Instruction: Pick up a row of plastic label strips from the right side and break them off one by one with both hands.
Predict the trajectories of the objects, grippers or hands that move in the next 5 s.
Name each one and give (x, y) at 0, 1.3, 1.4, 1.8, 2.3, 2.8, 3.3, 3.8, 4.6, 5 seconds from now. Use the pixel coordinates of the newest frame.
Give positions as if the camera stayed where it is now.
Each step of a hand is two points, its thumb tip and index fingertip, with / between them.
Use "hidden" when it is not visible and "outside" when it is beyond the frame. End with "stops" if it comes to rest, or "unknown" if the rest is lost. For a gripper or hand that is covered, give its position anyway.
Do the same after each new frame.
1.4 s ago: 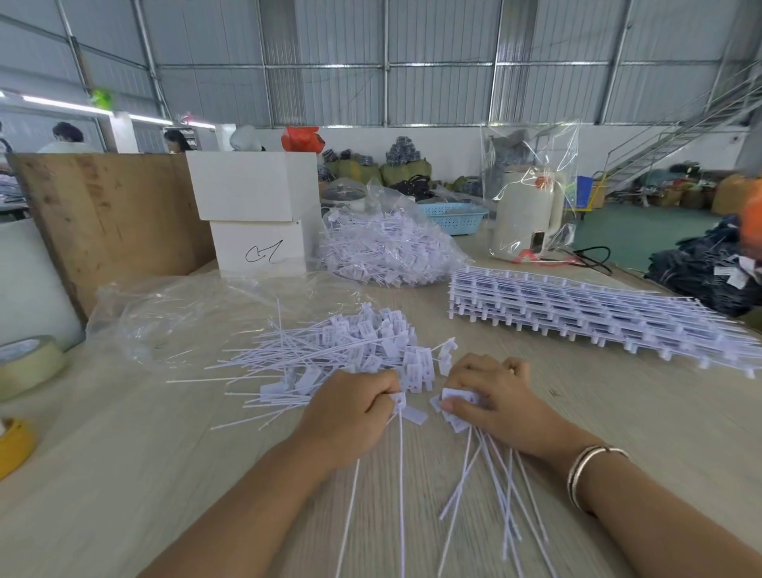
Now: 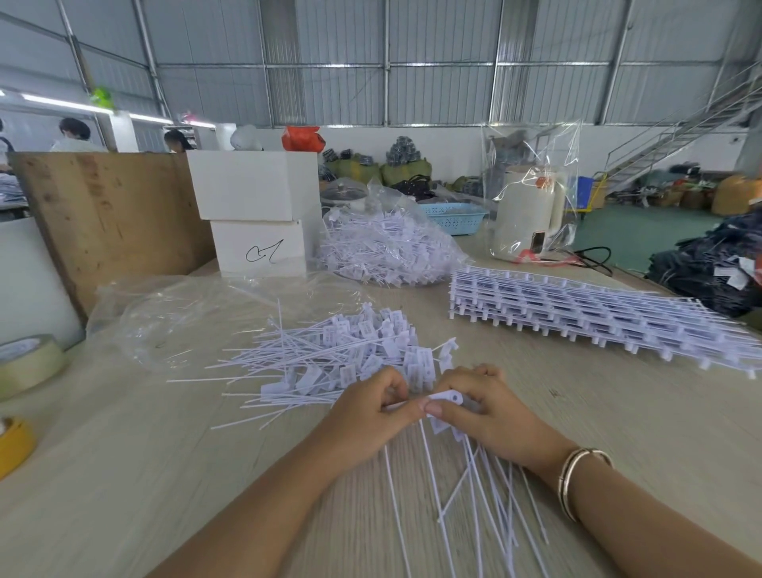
short white plastic label strip: (423, 403) (384, 394) (385, 394) (400, 405) (419, 389) (419, 401) (422, 398) (423, 392) hidden hidden
bunch of loose white plastic label ties: (476, 459) (476, 459) (476, 459) (476, 459) (476, 459) (476, 459) (476, 459) (476, 459) (476, 459) (422, 428)
left hand: (430, 400)/(411, 410) (386, 400)/(391, 413) (391, 399)/(402, 412) (398, 414)/(404, 425) (416, 391)/(414, 404) (419, 392)/(411, 404) (416, 376)/(415, 417) (419, 364)/(418, 416) (413, 391)/(370, 431) (440, 433)/(400, 416)
right hand: (424, 401)/(427, 410) (448, 392)/(453, 393) (445, 395)/(443, 380) (429, 387)/(425, 404) (433, 379)/(444, 392) (415, 403)/(420, 420) (418, 394)/(410, 405) (420, 392)/(417, 405) (502, 399)/(527, 444) (451, 428)/(435, 444)

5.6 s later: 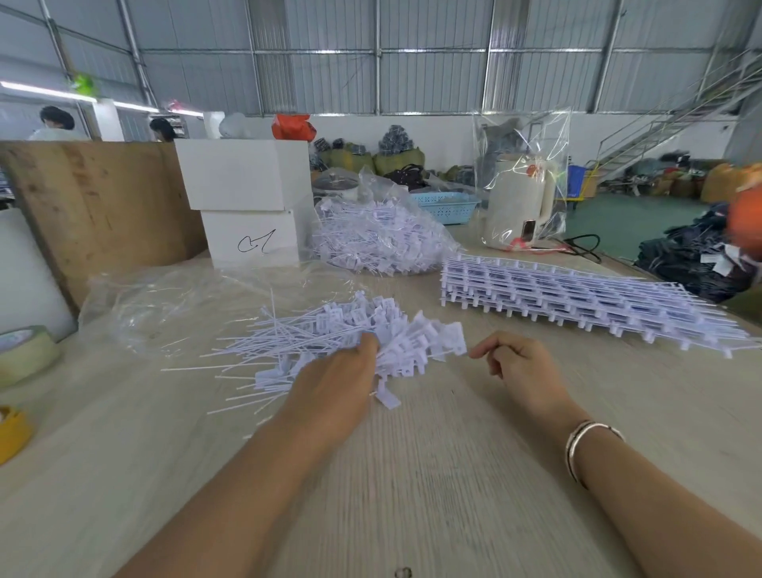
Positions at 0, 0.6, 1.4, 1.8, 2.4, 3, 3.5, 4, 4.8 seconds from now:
bunch of loose white plastic label ties: (393, 355) (376, 362) hidden hidden hidden hidden hidden hidden hidden
long white plastic label strip: hidden hidden hidden hidden hidden (531, 317) (526, 319) (498, 335) (517, 356)
left hand: (352, 368)/(371, 332) (380, 383)/(372, 325) (407, 400)/(424, 384) (416, 404)/(430, 406) (418, 405)/(430, 409) (524, 301)/(533, 308) (492, 313)/(508, 319) (468, 328)/(488, 347) (497, 354)/(464, 327)
right hand: (498, 352)/(472, 359) (478, 362)/(451, 372) (459, 376)/(435, 384) (499, 322)/(490, 318) (519, 309)/(509, 304) (520, 313)/(513, 314) (512, 302)/(506, 313) (517, 311)/(498, 312) (573, 334)/(525, 319)

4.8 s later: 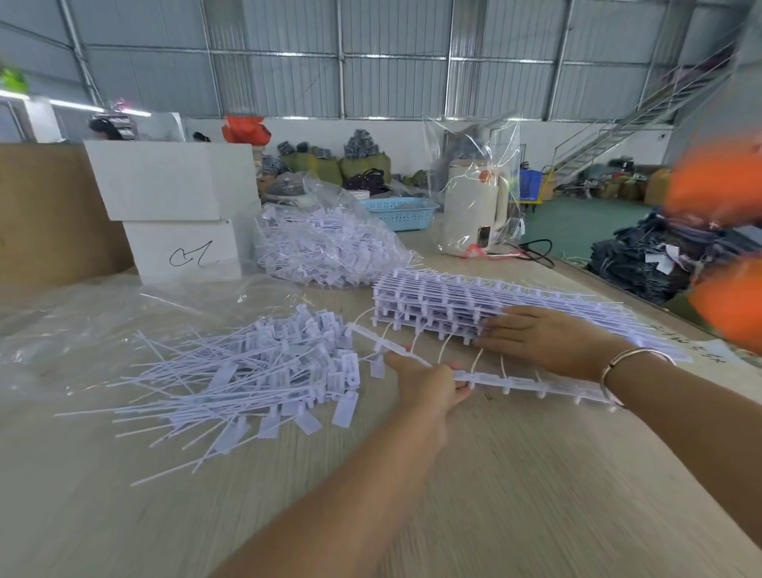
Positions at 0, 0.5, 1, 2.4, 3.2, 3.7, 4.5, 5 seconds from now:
long white plastic label strip: (464, 377) (473, 381) (453, 402) (348, 436) (218, 462) (199, 487) (156, 512) (137, 513)
left hand: (443, 375)/(410, 346) (457, 380)/(428, 354) (427, 394)/(419, 376) (297, 341)/(301, 341) (357, 386)/(351, 375) (361, 394)/(352, 382) (355, 391)/(362, 390) (350, 404)/(342, 386)
right hand: (522, 348)/(474, 335) (525, 335)/(473, 328) (513, 338)/(473, 324) (525, 360)/(495, 350) (379, 371)/(376, 388) (367, 387)/(367, 398) (375, 376)/(361, 381) (372, 396)/(372, 406)

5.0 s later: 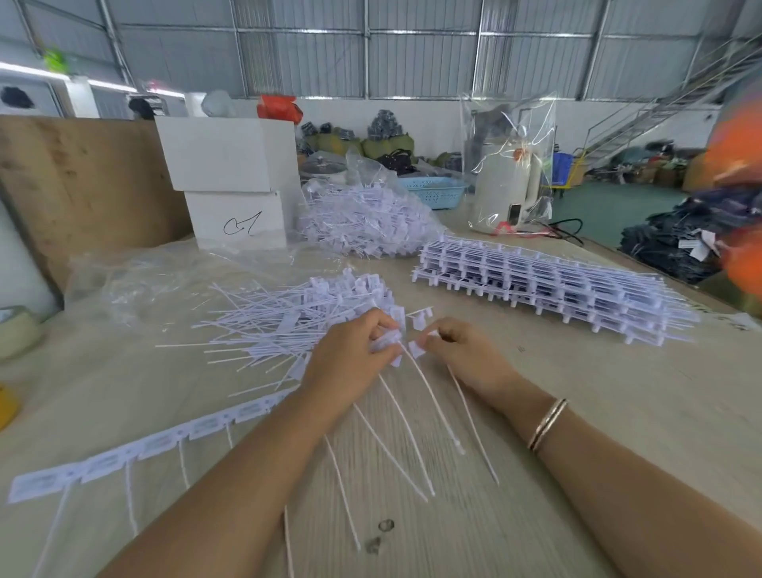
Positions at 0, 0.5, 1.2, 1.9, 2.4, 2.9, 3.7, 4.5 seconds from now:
long white plastic label strip: (238, 415) (257, 406) (260, 410) (274, 402) (260, 397) (272, 398) (266, 409) (243, 415)
left hand: (402, 345)/(396, 328) (414, 354)/(407, 330) (405, 352)/(405, 352) (395, 333)/(407, 334) (408, 344)/(396, 313) (407, 357)/(394, 343) (402, 365)/(393, 366) (384, 345)/(372, 340)
right hand: (419, 342)/(419, 350) (410, 330)/(418, 348) (408, 340)/(410, 348) (418, 326)/(415, 335) (408, 325)/(404, 342) (416, 334)/(416, 346) (400, 350)/(403, 359) (383, 375)/(385, 374)

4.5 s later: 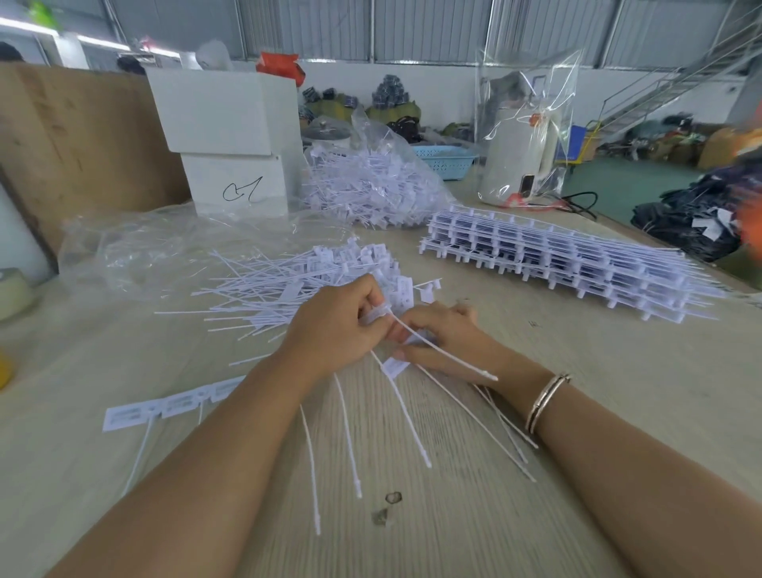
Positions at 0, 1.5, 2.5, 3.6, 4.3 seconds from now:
long white plastic label strip: (244, 385) (300, 338) (277, 340) (322, 337) (318, 341)
left hand: (391, 316)/(379, 311) (400, 322)/(397, 316) (378, 308)/(372, 300) (393, 333)/(391, 315) (404, 330)/(395, 339)
right hand: (389, 348)/(392, 346) (410, 318)/(412, 327) (385, 360)/(380, 345) (416, 310)/(421, 330) (402, 322)/(402, 331)

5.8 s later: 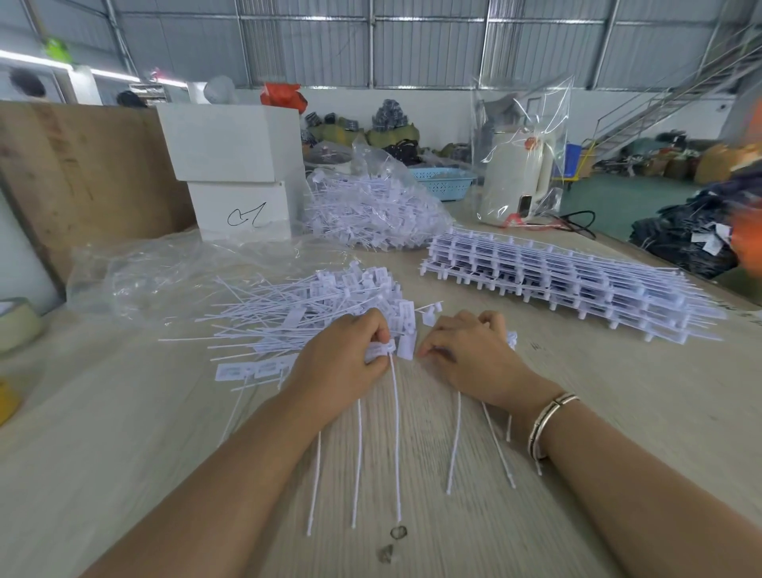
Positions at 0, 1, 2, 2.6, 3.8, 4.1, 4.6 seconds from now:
long white plastic label strip: (298, 362) (351, 358) (351, 349) (338, 353) (379, 350) (379, 350) (365, 347)
left hand: (385, 351)/(384, 341) (392, 353)/(396, 337) (395, 339)/(397, 335) (383, 352)/(381, 340) (398, 352)/(399, 346) (396, 357)/(396, 349) (399, 335)/(403, 341)
right hand: (427, 347)/(413, 352) (415, 341)/(420, 361) (416, 331)/(407, 335) (429, 352)/(428, 356) (404, 347)/(402, 352) (404, 346)/(399, 352) (422, 321)/(413, 326)

